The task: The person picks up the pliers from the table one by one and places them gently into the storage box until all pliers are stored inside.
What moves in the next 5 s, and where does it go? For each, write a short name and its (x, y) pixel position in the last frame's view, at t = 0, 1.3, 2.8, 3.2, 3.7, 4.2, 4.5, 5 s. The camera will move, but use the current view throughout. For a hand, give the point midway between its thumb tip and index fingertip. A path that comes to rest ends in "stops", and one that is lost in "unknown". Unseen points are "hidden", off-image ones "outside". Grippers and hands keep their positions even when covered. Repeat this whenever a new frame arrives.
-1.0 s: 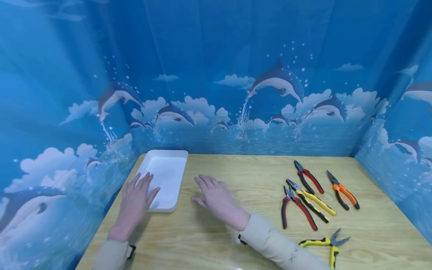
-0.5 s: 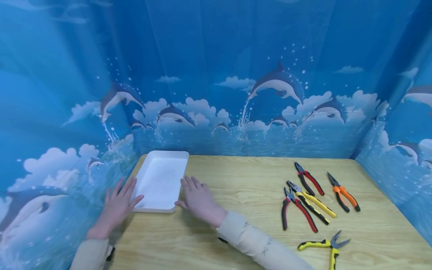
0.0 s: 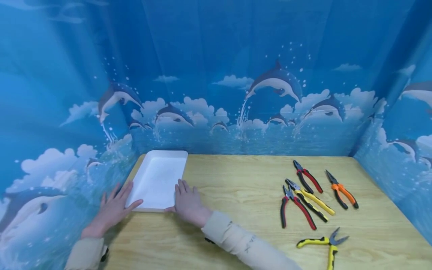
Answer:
white plastic tray: (158, 179) (161, 180) (166, 180) (166, 180) (168, 181) (169, 181) stops
left hand: (136, 192) (139, 195) (145, 196) (146, 196) (147, 196) (148, 197) (150, 196) (152, 197)

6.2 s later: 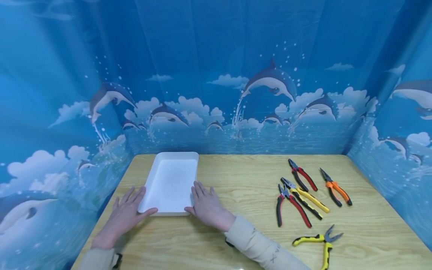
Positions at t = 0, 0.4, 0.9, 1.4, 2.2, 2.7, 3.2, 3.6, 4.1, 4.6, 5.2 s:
white plastic tray: (170, 182) (172, 183) (175, 183) (177, 182) (183, 182) (184, 182) (187, 182) (190, 183) (192, 184) (196, 184) (200, 184)

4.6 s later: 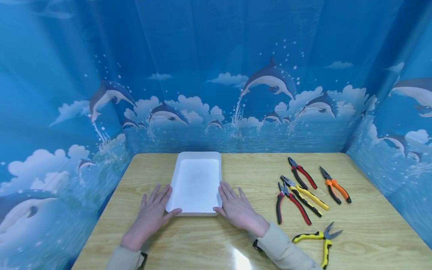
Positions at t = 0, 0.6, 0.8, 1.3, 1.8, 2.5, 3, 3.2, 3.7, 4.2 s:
white plastic tray: (196, 182) (200, 183) (201, 183) (203, 183) (207, 183) (212, 183) (215, 184) (217, 184) (221, 183) (225, 183)

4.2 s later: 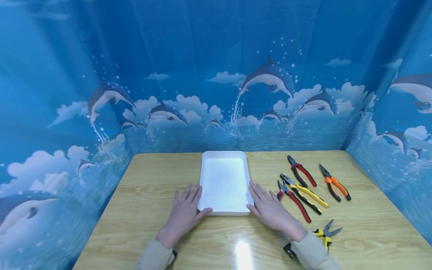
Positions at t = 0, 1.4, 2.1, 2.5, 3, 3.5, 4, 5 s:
white plastic tray: (225, 181) (235, 181) stops
red and black combination pliers: (290, 199) (290, 199) (290, 199) (290, 199) (290, 199) (290, 199) (290, 199) (284, 192)
right hand: (248, 195) (259, 195) unknown

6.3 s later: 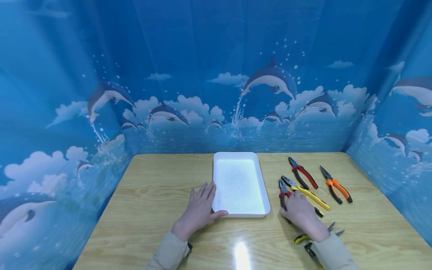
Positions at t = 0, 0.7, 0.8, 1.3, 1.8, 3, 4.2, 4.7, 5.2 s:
red and black combination pliers: (287, 197) (286, 196) (286, 197) (286, 195) (285, 184) (254, 179) (231, 192) stops
right hand: (288, 205) (287, 203) (287, 204) (288, 200) (285, 191) (255, 184) (232, 197) (232, 199) (232, 202)

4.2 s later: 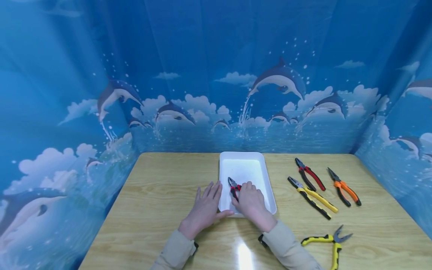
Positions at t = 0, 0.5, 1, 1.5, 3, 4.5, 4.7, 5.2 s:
red and black combination pliers: (238, 192) (236, 192) (236, 192) (230, 193) stops
right hand: (237, 197) (237, 199) (238, 202) (231, 200) (254, 194) (318, 244) (324, 251) (330, 264)

